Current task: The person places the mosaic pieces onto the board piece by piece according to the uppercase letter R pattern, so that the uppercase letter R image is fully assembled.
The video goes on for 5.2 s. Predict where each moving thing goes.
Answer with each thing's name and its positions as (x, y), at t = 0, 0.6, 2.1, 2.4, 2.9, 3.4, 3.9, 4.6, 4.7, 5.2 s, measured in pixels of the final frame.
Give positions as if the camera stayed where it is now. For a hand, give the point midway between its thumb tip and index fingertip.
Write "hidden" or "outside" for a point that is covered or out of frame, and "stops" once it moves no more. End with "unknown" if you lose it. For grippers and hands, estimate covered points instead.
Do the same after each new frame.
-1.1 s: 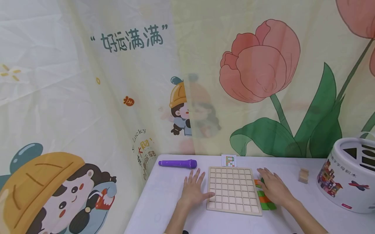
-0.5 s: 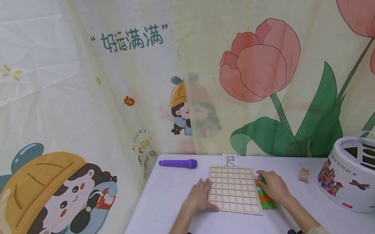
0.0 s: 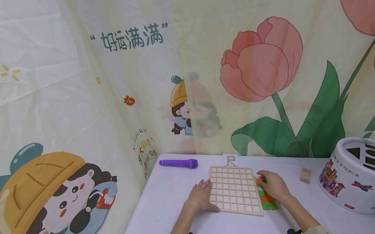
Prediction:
orange square tile: (261, 181) (255, 180) (229, 174) (225, 174) stops
right hand: (259, 180) (256, 176) (229, 169) (226, 169) (225, 172) (233, 169) (250, 170) (270, 181) stops

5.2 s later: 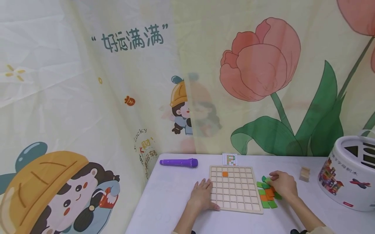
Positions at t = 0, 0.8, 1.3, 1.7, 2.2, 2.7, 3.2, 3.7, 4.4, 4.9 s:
light green square tile: (268, 181) (254, 174) (242, 173) (235, 174) (231, 174) stops
right hand: (270, 179) (256, 171) (243, 170) (236, 170) (231, 171) (230, 172) (239, 168) (257, 174) (269, 193) (271, 191)

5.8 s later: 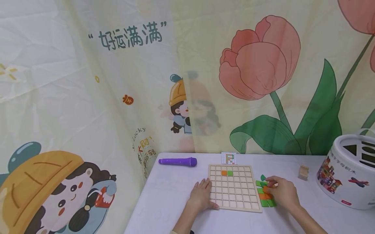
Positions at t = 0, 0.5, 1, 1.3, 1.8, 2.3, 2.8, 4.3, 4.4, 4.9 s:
orange square tile: (266, 189) (254, 180) (244, 175) (241, 173) (237, 173) stops
right hand: (267, 186) (255, 177) (246, 172) (242, 170) (238, 169) (236, 170) (237, 171) (262, 176) stops

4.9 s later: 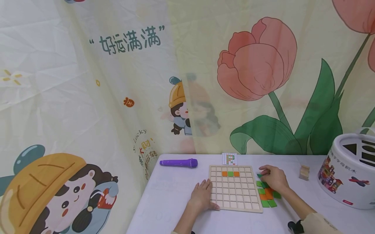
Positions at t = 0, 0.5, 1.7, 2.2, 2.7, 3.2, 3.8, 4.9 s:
dark green quarter-circle tile: (260, 175) (257, 173) (246, 172) (243, 173) stops
right hand: (262, 174) (259, 171) (246, 168) (243, 169) (241, 170) (242, 172) (255, 173) (259, 182)

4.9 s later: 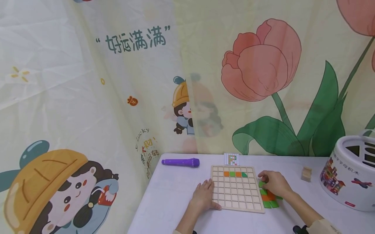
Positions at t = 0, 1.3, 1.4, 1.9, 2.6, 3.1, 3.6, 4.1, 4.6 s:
light green square tile: (261, 184) (245, 179) stops
right hand: (260, 183) (244, 177) (244, 177) (245, 178) (259, 178) (270, 184) (267, 189) (268, 190) (269, 185)

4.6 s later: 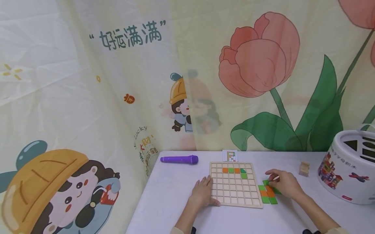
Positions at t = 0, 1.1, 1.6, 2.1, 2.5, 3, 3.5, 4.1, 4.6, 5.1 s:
dark green quarter-circle tile: (266, 182) (256, 180) (248, 181) (245, 181) stops
orange square tile: hidden hidden hidden (274, 184) (274, 184) (274, 184) (274, 184) (274, 184) (272, 183) (259, 176)
right hand: (267, 181) (254, 177) (248, 178) (245, 179) (245, 179) (244, 179) (260, 174) (272, 181) (272, 180) (261, 174)

